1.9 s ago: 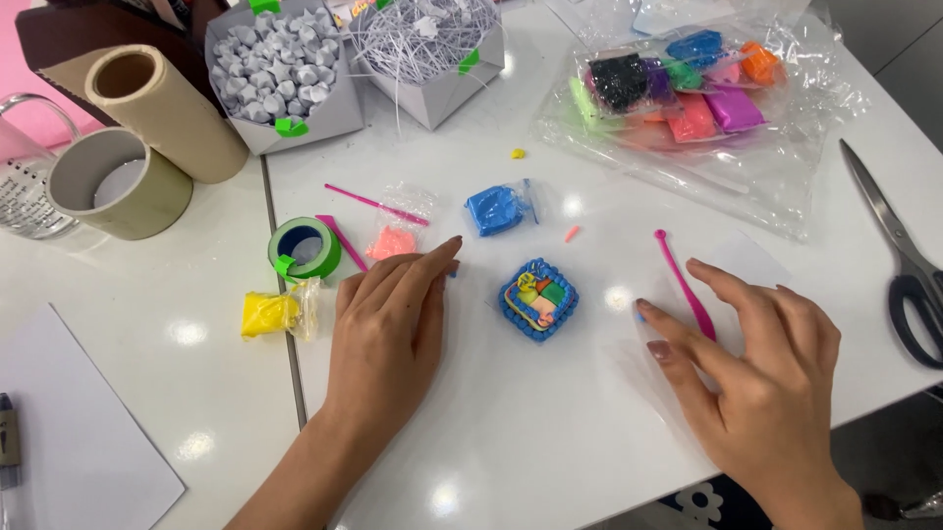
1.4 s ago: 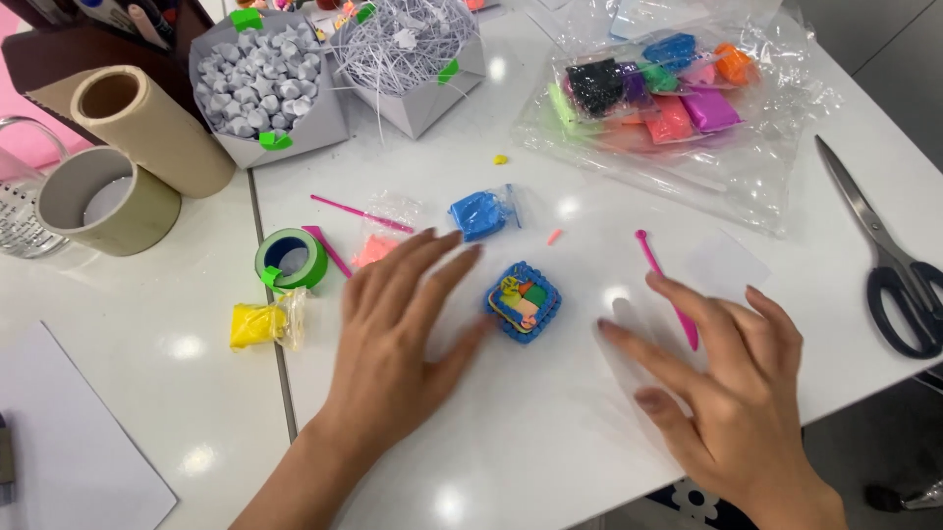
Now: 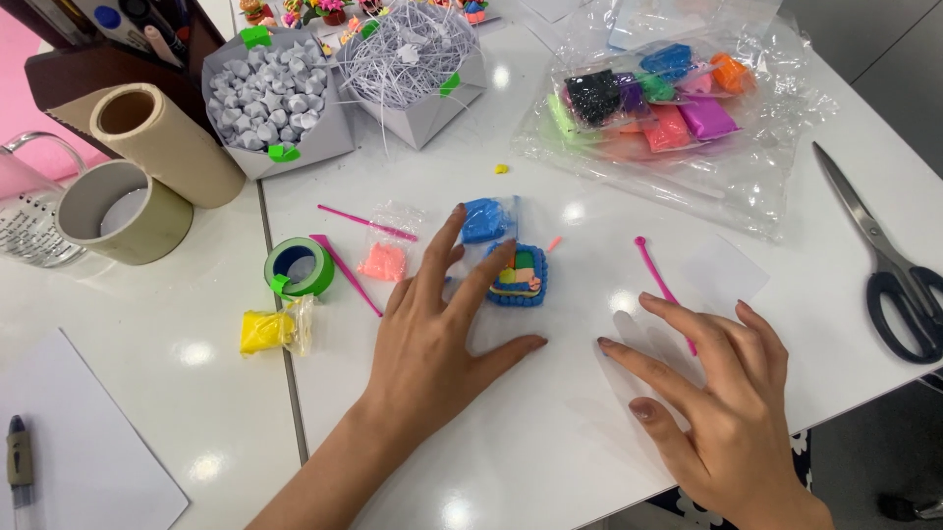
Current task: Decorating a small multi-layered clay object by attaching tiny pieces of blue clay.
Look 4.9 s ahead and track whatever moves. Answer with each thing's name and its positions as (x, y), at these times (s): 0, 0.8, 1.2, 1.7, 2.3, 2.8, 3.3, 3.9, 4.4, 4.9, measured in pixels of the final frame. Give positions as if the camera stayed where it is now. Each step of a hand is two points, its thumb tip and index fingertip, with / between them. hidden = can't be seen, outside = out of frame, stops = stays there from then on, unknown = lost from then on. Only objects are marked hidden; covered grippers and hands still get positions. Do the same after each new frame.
layered clay cake with blue beads: (517, 275) (524, 285) (499, 278) (527, 327) (542, 354) (542, 352) (533, 290) stops
small bag of blue clay: (485, 219) (485, 219) (485, 219) (485, 219) (485, 219) (485, 219) (485, 219) (485, 219) (486, 214) (567, 207)
tiny blue clay ball: hidden hidden (601, 358) (622, 358) (567, 329) (569, 326) hidden hidden hidden hidden
left hand: (538, 339)/(510, 247) (533, 325)/(527, 235) (448, 257)/(516, 259) (534, 351)/(539, 303) (544, 377)/(560, 327) (546, 379)/(559, 328) (472, 331)/(480, 250) (508, 237)/(504, 179) (525, 243)/(513, 195) (623, 255)/(627, 151)
right hand: (640, 397)/(606, 345) (654, 401)/(612, 355) (663, 397)/(603, 350) (789, 370)/(632, 357) (783, 403)/(592, 344) (773, 471)/(594, 351) (772, 420)/(625, 327) (759, 368)/(648, 312) (779, 365)/(646, 313) (715, 270)/(696, 245)

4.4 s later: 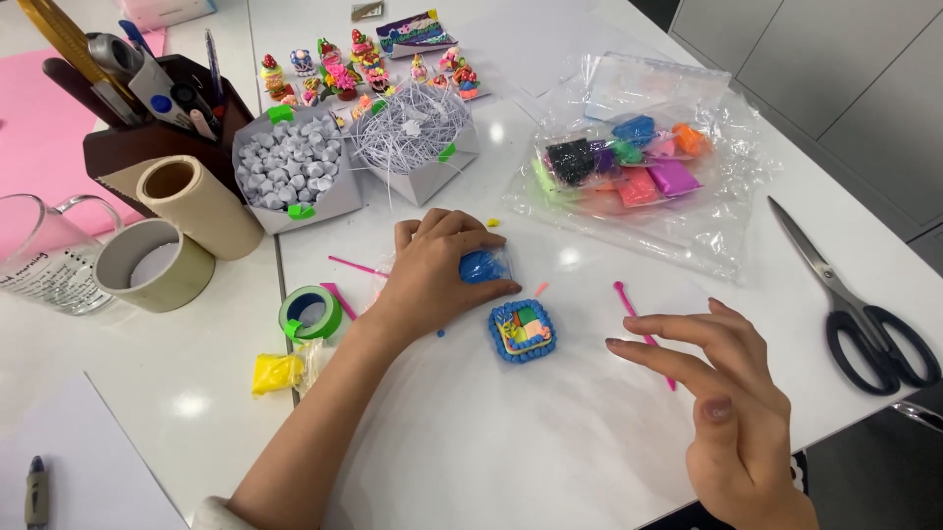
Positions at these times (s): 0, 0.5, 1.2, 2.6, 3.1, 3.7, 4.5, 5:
small bag of blue clay: (480, 265) (535, 262) (680, 402) (509, 227) (461, 254) stops
flattened piece of blue clay: hidden hidden hidden (750, 315) (697, 347) (664, 364) (529, 398) (523, 402)
left hand: (517, 290)/(504, 247) (589, 298)/(585, 217) (711, 441)/(748, 341) (517, 264)/(511, 189) (475, 266)/(465, 237) (435, 348)/(448, 319) (508, 394)/(509, 376) (534, 415)/(525, 397)
right hand: (725, 390)/(621, 351) (670, 310)/(653, 290) (692, 407)/(677, 382) (751, 335)/(737, 295) (809, 335)/(678, 345) (795, 330)/(654, 368) (688, 382)/(539, 400) (685, 379)/(537, 395)

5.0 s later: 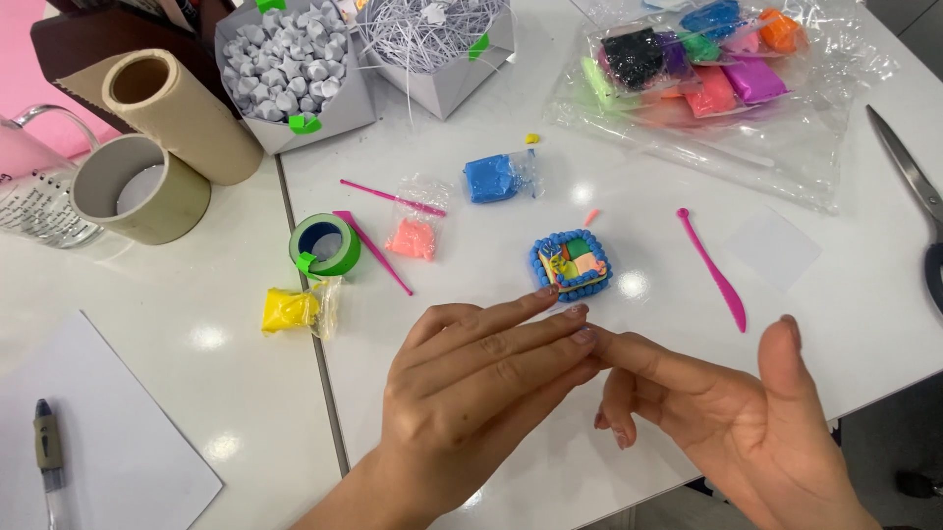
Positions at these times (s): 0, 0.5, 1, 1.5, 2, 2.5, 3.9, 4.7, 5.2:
flattened piece of blue clay: (580, 346) (574, 350) (560, 336) (548, 324) (601, 380) (598, 381) hidden (498, 285) hidden
tiny blue clay ball: hidden hidden hidden hidden hidden hidden (657, 289) (659, 297) (677, 317)
left hand: (590, 361)/(586, 342) (576, 336)/(578, 305) (561, 335)/(592, 330) (544, 339)/(548, 280) (585, 385)/(584, 369) (581, 377)/(580, 325) (486, 291)/(498, 273) (551, 308)/(523, 219) (586, 299)/(564, 209)
right hand: (781, 321)/(584, 336) (770, 317)/(572, 338) (775, 314)/(576, 337) (650, 386)/(612, 309) (600, 383)/(611, 356) (605, 372)/(615, 365) (744, 294)/(660, 286) (698, 357)/(658, 294) (721, 374)/(671, 303)

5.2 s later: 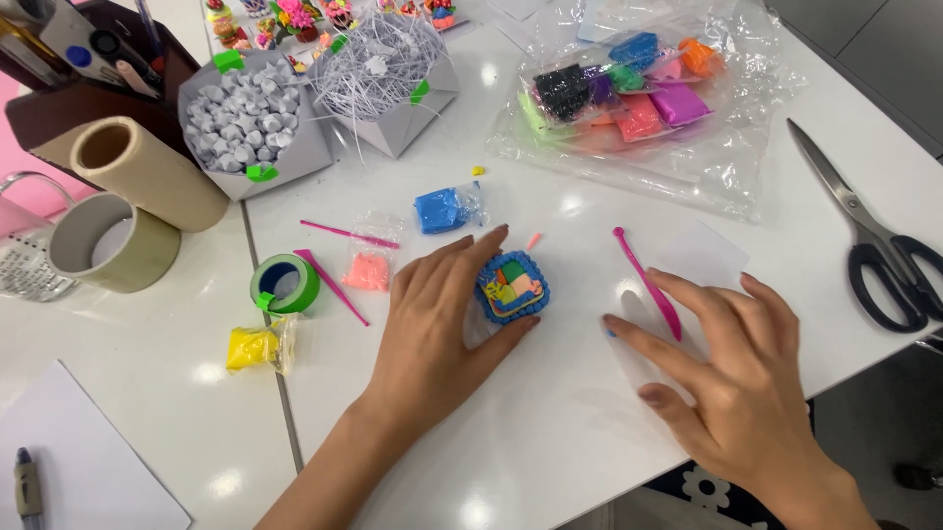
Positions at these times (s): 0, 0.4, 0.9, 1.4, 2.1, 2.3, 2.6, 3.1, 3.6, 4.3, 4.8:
layered clay cake with blue beads: (511, 287) (511, 285) (509, 306) (486, 300) (488, 304) (489, 304) (493, 306) (497, 308) (508, 317) (506, 316) (512, 280)
tiny blue clay ball: (610, 331) (605, 322) (599, 311) (592, 299) (566, 284) (578, 278) (561, 295) (566, 286) (536, 300) hidden hidden
left hand: (531, 319)/(502, 236) (485, 291)/(518, 271) (516, 332)/(506, 292) (481, 329)/(480, 283) (482, 330)/(487, 285) (480, 330)/(487, 285) (482, 335)/(492, 286) (480, 338)/(495, 287) (490, 345)/(506, 294) (489, 346)/(505, 295) (524, 336)/(490, 236)
right hand: (647, 385)/(608, 318) (635, 418)/(602, 342) (668, 427)/(611, 347) (719, 337)/(603, 295) (622, 325)/(576, 282) (655, 316)/(590, 276) (619, 335)/(569, 292) (672, 322)/(579, 282) (705, 366)/(558, 302) (671, 393)/(556, 309) (744, 382)/(612, 268)

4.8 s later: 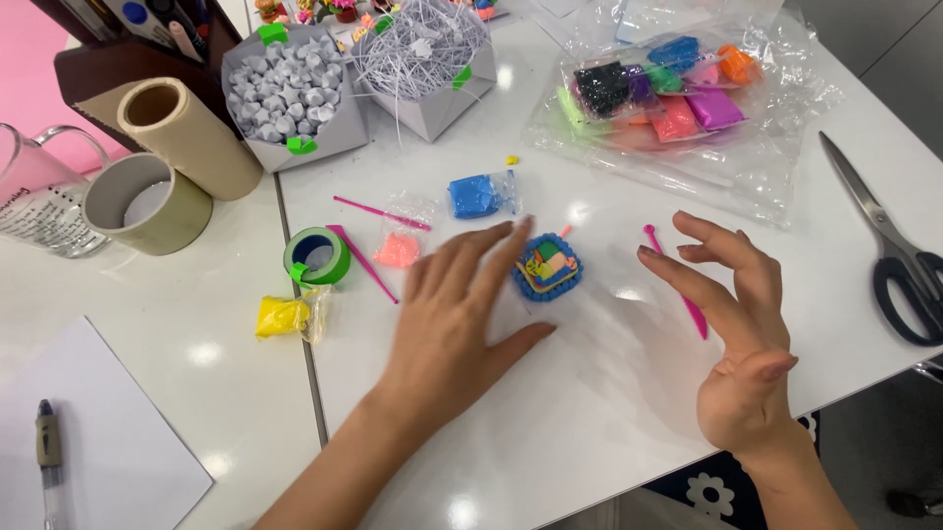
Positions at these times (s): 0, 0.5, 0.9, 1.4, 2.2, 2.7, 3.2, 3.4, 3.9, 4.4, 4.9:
flattened piece of blue clay: hidden hidden (566, 361) (570, 362) (569, 361) (538, 340) (511, 322) (501, 315) (500, 324) hidden hidden
tiny blue clay ball: hidden hidden hidden hidden hidden (628, 321) (613, 296) hidden hidden hidden hidden
left hand: (551, 325)/(529, 223) (488, 306)/(494, 300) (543, 364)/(547, 320) (543, 364)/(543, 327) (543, 358)/(549, 323) (507, 330)/(511, 309) (479, 322)/(493, 300) (492, 323)/(502, 303) (490, 311)/(499, 272) (558, 295)/(536, 211) (538, 304)/(528, 258)
right hand: (790, 366)/(648, 261) (638, 324)/(613, 297) (563, 377)/(558, 340) (598, 354)/(592, 351) (573, 373)/(582, 355) (706, 281)/(626, 315) (645, 344)/(616, 294) (636, 356)/(611, 301) (647, 368)/(611, 313) (681, 357)/(628, 313) (696, 371)/(628, 328)

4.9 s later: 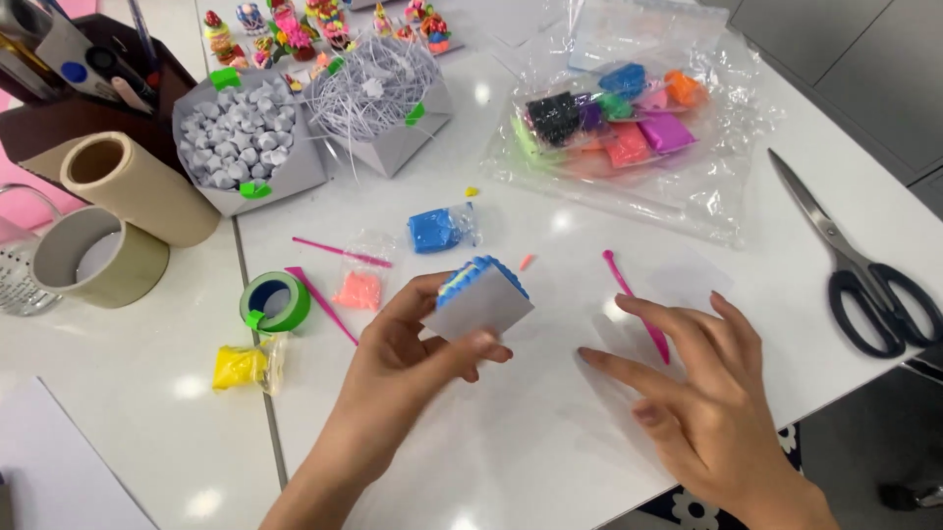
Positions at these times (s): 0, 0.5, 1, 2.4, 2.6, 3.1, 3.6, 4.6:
layered clay cake with blue beads: (480, 296) (512, 333) (511, 331) (514, 336) (516, 335) (517, 338) (526, 348) (527, 350)
tiny blue clay ball: hidden (584, 359) (584, 359) (584, 368) (586, 367) (585, 371) (552, 328) hidden
left hand: (491, 337)/(482, 288) (497, 369)/(512, 311) (495, 365)/(512, 309) (497, 368)/(515, 312) (497, 368)/(515, 312) (500, 370)/(517, 314) (509, 378)/(527, 322) (508, 380)/(526, 324)
right hand: (647, 399)/(586, 354) (695, 379)/(605, 343) (676, 389)/(596, 352) (593, 375)/(588, 365) (594, 389)/(599, 356) (597, 374)/(591, 370) (703, 345)/(571, 332) (682, 421)/(569, 330)

